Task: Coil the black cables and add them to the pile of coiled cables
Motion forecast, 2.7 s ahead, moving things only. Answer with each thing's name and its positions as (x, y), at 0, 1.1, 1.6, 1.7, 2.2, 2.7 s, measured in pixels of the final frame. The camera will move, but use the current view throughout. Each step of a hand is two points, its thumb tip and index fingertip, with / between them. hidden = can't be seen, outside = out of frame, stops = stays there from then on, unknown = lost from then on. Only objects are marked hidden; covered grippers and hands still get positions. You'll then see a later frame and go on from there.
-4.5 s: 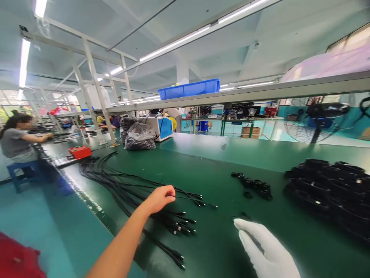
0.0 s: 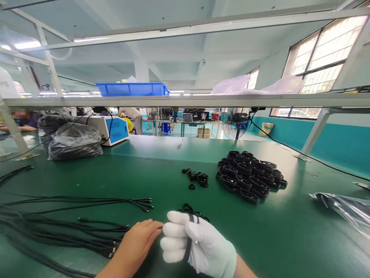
black cable: (189, 241) (184, 240) (189, 223) (185, 226) (177, 269) (179, 270)
left hand: (160, 230)/(165, 238) (161, 230)/(166, 240) (172, 242)/(176, 253) (175, 246)/(173, 251) (171, 240)/(168, 234) (171, 255)/(167, 255)

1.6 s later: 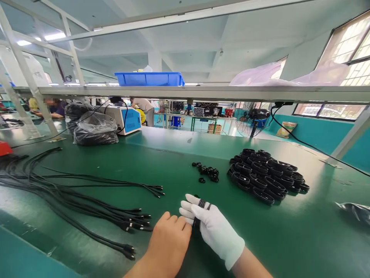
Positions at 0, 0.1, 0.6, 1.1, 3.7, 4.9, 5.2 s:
black cable: (199, 212) (196, 214) (187, 249) (189, 251) (186, 236) (186, 240) (185, 237)
left hand: (182, 226)/(185, 236) (184, 229)/(182, 234) (181, 224)/(179, 219) (182, 236)/(178, 236) (179, 227)/(193, 232) (174, 227)/(184, 230) (175, 228)/(187, 230)
right hand: (191, 204)/(187, 195) (183, 215)/(181, 207) (179, 245)/(172, 249) (185, 251)/(170, 263) unknown

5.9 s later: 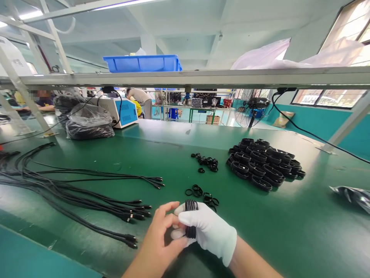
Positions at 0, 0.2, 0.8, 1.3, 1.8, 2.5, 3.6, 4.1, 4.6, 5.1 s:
black cable: (191, 218) (191, 218) (188, 224) (195, 215) (209, 201) (200, 199) (193, 209) (187, 215) (189, 215) (190, 213)
small black elastic band: (188, 192) (188, 192) (188, 192) (188, 192) (187, 194) (187, 206) (179, 221) (186, 230) (194, 237) (192, 231)
left hand: (180, 232)/(184, 229) (186, 240)/(188, 243) (178, 214)/(176, 220) (167, 192)/(166, 199) (184, 195)/(186, 196) (187, 203)/(185, 209) (173, 225)/(176, 228) (184, 239)/(192, 207) (193, 247)/(190, 217) (191, 244)/(187, 220)
right hand: (180, 220)/(183, 222) (180, 223)/(186, 226) (182, 244)/(181, 238) (189, 209)/(181, 208) (205, 193)/(195, 193) (190, 208)/(189, 198) (189, 216)/(186, 209) (177, 239)/(178, 198) (176, 228)/(180, 190) (180, 224)/(186, 185)

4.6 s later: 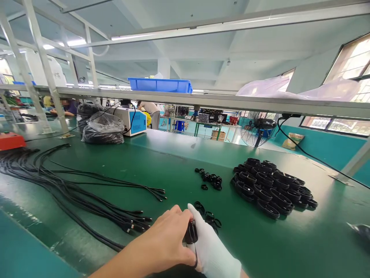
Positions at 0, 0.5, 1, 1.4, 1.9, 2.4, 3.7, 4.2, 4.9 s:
black cable: (191, 232) (192, 230) (193, 225) (200, 228) (197, 232) (185, 222) (184, 228) (187, 221) (186, 220)
small black elastic band: (195, 255) (194, 249) (200, 241) (187, 230) (196, 231) hidden hidden hidden hidden
left hand: (194, 266)/(192, 234) (192, 263)/(189, 237) (179, 250)/(186, 260) (179, 228)/(185, 225) (182, 220)/(190, 210) (185, 205)/(185, 206) (173, 216)/(185, 216) (178, 210)/(188, 211) (188, 220)/(182, 228)
right hand: (177, 244)/(184, 205) (182, 241)/(190, 200) (194, 249)/(192, 226) (198, 252)/(189, 223) (197, 253)/(177, 225) (180, 232)/(178, 213) (178, 250)/(172, 223) (182, 241)/(177, 221) (178, 241)/(177, 221)

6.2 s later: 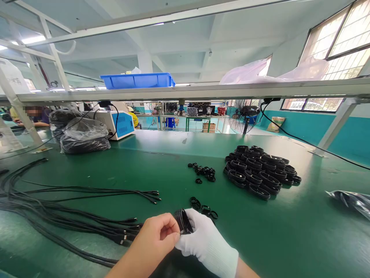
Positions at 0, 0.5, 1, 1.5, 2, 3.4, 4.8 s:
black cable: (183, 222) (182, 233) (180, 232) (186, 225) (180, 227) (244, 165) hidden
small black elastic band: hidden (182, 229) (184, 226) (186, 222) hidden hidden hidden
left hand: (176, 234)/(176, 241) (169, 221)/(178, 206) (171, 213)/(180, 211) (176, 211)/(182, 201) (176, 219)/(178, 210) unknown
right hand: (177, 241)/(180, 228) (185, 235)/(170, 231) (179, 246)/(169, 229) (192, 221)/(170, 224) (182, 223)/(171, 231) (244, 159)/(245, 156) unknown

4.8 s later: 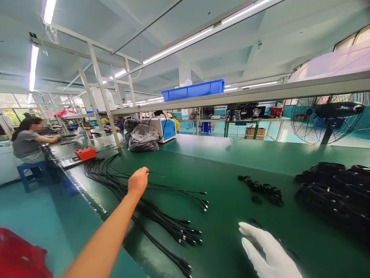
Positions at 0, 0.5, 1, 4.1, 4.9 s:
black cable: (145, 182) (168, 201) (218, 221) (288, 253) (287, 252)
left hand: (152, 180)/(151, 175) (183, 204)/(182, 198) (219, 228)/(223, 232) (261, 268)/outside (257, 270)/outside

